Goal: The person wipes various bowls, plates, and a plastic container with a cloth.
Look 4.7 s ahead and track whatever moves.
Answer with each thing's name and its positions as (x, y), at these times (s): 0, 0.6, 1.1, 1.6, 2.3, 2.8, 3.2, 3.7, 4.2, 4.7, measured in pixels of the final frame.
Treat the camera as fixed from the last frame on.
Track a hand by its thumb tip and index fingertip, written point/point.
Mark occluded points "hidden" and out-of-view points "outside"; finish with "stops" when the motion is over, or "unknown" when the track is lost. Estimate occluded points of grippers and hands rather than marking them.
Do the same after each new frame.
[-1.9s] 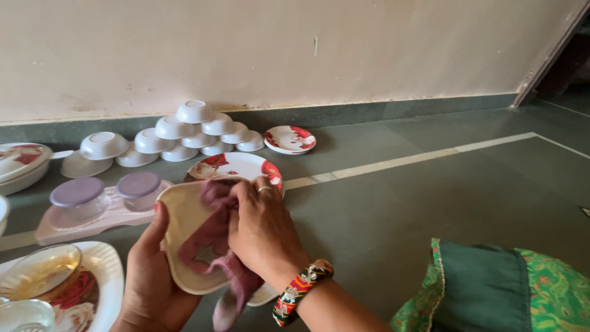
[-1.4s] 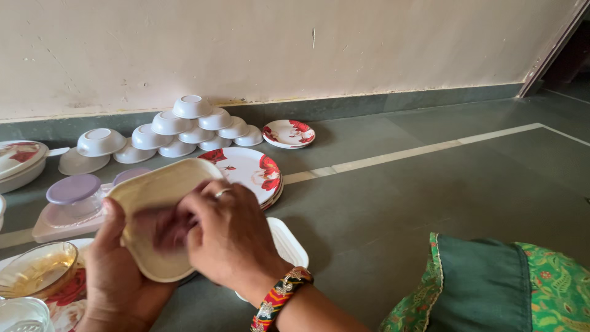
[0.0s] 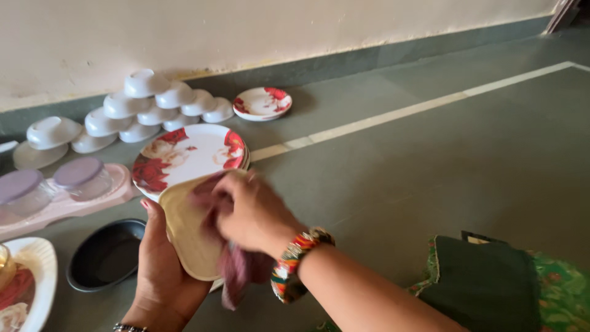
pink knitted cloth: (230, 240) (190, 210) (222, 209) (207, 209) (170, 220) (224, 211) (216, 207) (204, 207) (181, 230) (204, 222)
cream square plate: (205, 224) (172, 197) (203, 202) (199, 217) (183, 213) (182, 206) (181, 207) (189, 212) (195, 203) (184, 210)
left hand: (144, 197)/(205, 181) (98, 190)/(156, 166) (123, 194)/(174, 176) (141, 202)/(192, 181) (113, 198)/(185, 183) (119, 197)/(173, 175) (117, 197)/(169, 170) (128, 196)/(184, 174) (121, 200)/(182, 182) (120, 196)/(177, 176)
right hand: (203, 197)/(215, 196) (203, 220)/(189, 211) (181, 234)/(161, 213) (207, 204)/(196, 186) (188, 232)/(181, 225) (223, 199)/(212, 191) (215, 208)/(215, 157) (201, 218)/(199, 198) (186, 245)/(177, 229) (210, 197)/(204, 182)

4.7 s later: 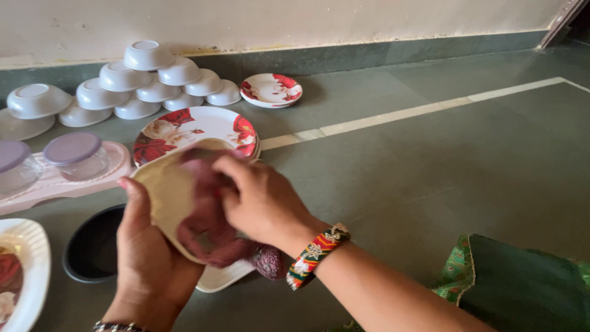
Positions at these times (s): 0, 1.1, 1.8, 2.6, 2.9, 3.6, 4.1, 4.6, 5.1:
pink knitted cloth: (214, 214) (276, 118) (252, 185) (208, 267) (214, 282) (251, 237) (236, 244) (213, 240) (240, 217)
cream square plate: (192, 200) (267, 140) (262, 155) (178, 206) (196, 229) (215, 241) (222, 229) (234, 223) (229, 231)
left hand: (121, 181)/(185, 161) (233, 75)/(275, 96) (205, 85)/(272, 120) (150, 182)/(180, 191) (192, 228)/(196, 247) (234, 268)/(154, 239) (239, 275)/(184, 234) (233, 271)/(199, 239) (242, 266)/(176, 227)
right hand: (222, 186)/(215, 169) (285, 115)/(283, 92) (255, 141)/(262, 121) (233, 225)/(223, 229) (237, 241)/(233, 246) (258, 205)/(256, 195) (251, 246)/(239, 239) (231, 255)/(218, 243) (264, 236)/(245, 217)

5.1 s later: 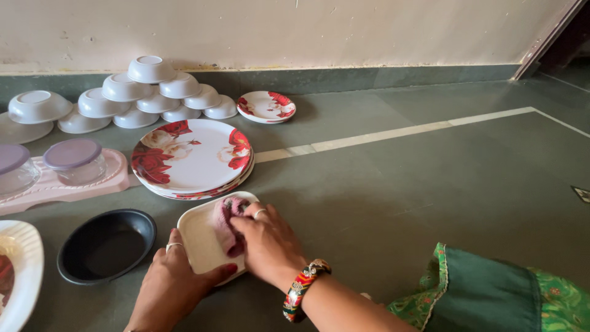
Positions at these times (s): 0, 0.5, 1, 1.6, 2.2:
pink knitted cloth: (230, 224) (205, 233) (219, 221) (256, 203) (256, 205)
cream square plate: (219, 238) (242, 229) (231, 237) stops
left hand: (231, 271)/(168, 233) (222, 257)/(181, 231) (221, 263)/(184, 238) (221, 267)/(173, 235) (208, 260)/(178, 233)
right hand: (253, 242)/(235, 224) (223, 259)/(203, 246) (240, 228)/(226, 214) (262, 215)/(264, 216) (270, 211)/(270, 213)

